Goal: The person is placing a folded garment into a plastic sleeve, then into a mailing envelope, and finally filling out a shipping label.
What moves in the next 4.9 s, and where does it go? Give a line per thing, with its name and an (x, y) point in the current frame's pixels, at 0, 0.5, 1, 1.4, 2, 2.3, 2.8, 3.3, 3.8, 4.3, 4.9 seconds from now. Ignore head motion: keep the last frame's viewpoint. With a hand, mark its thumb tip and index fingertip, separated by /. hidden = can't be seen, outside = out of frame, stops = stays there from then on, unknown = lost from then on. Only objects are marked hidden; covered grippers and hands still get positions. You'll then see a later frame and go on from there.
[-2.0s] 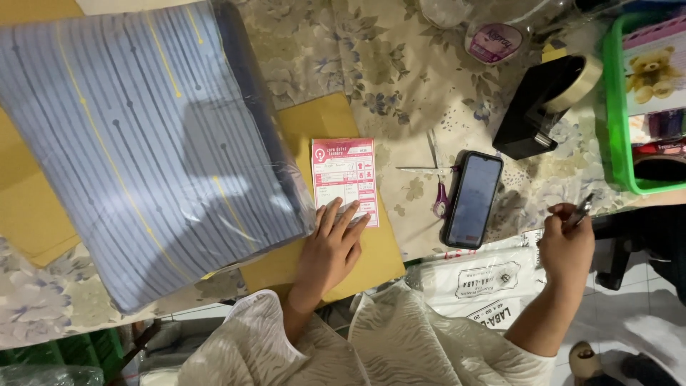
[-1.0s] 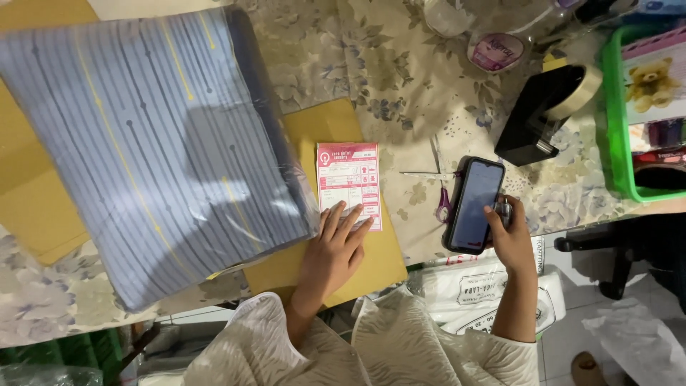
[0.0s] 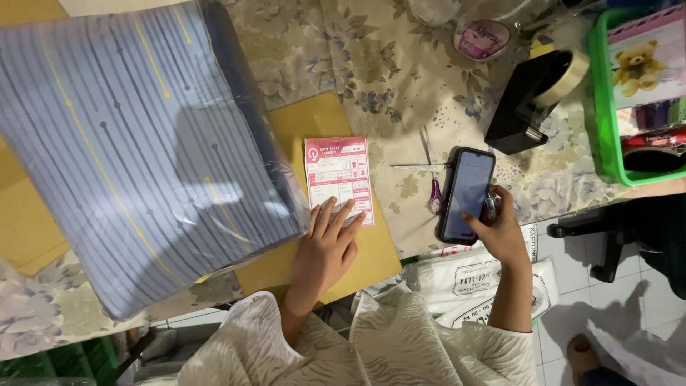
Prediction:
black ballpoint pen: (492, 204) (493, 206) (492, 205) (493, 205) (494, 206) (494, 207) (492, 205) (493, 206) (510, 212) (545, 233) (455, 260)
right hand: (463, 217)/(490, 191) (459, 231)/(485, 190) (458, 227)/(487, 191) (458, 232)/(485, 190) (475, 229)/(488, 191) (470, 229)/(488, 191) (454, 232)/(483, 190) (457, 231)/(485, 191) (491, 207)/(491, 201) (570, 231)/(532, 210) (438, 220)/(468, 219)

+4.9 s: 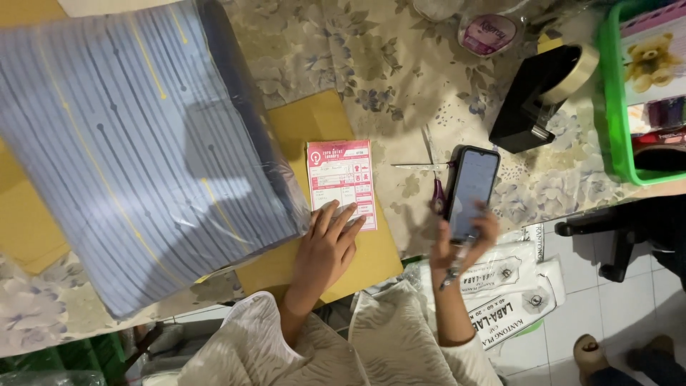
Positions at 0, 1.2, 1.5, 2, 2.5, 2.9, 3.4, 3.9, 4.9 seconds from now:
black ballpoint pen: (458, 261) (461, 251) (462, 250) (461, 249) (461, 249) (459, 250) (466, 253) (429, 227) (422, 196)
smartphone in black case: (471, 195) (474, 194) (473, 193) (474, 193) (474, 192) (473, 192) (472, 190) (475, 172) (475, 172)
right hand: (440, 219)/(472, 219) (431, 221)/(474, 236) (431, 219)/(475, 234) (431, 220)/(471, 236) (431, 218)/(473, 234) (430, 218)/(468, 236) (433, 215)/(480, 227) (401, 211)/(399, 198) (408, 195)/(408, 168)

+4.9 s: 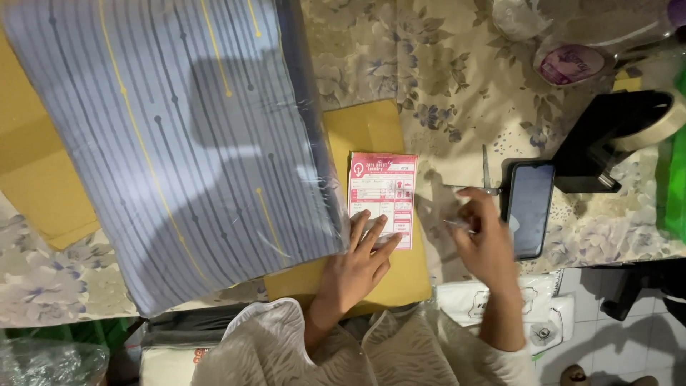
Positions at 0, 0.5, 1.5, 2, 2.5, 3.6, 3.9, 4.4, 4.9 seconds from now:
black ballpoint pen: (469, 229) (461, 239) (444, 256) (447, 256) (448, 255) (477, 258) (438, 259) stops
left hand: (382, 252)/(399, 239) (384, 255)/(400, 240) (385, 254)/(395, 244) (385, 254)/(398, 243) (385, 253)/(398, 242) (368, 243)/(373, 220) stops
right hand: (454, 224)/(461, 198) (431, 216)/(431, 208) (409, 230)/(413, 230) (416, 230)/(417, 230) (417, 226)/(418, 229) (444, 229)/(447, 233) (414, 230)/(413, 230) (416, 228)/(417, 232) (422, 227)/(419, 233)

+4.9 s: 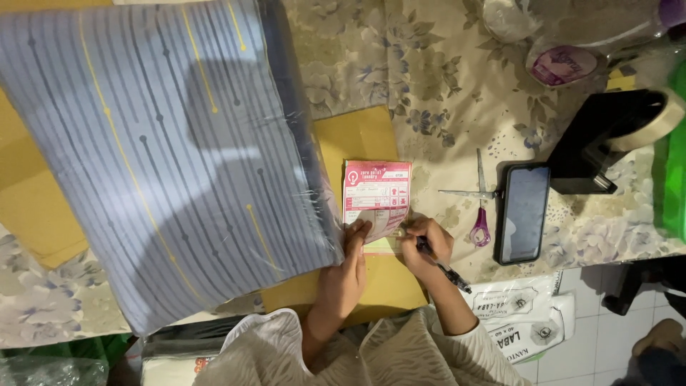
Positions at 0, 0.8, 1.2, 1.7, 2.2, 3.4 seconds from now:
black ballpoint pen: (437, 262) (440, 263) (436, 258) (650, 290) hidden hidden
smartphone in black case: (523, 213) (523, 213) (523, 213) (523, 213) (523, 213) (637, 225)
left hand: (362, 249)/(366, 228) (362, 250)/(367, 227) (362, 250)/(365, 227) (374, 258)/(381, 243) stops
right hand: (416, 231)/(414, 237) (416, 230)/(414, 238) (411, 228)/(410, 236) outside/(630, 285) outside (621, 263)/outside

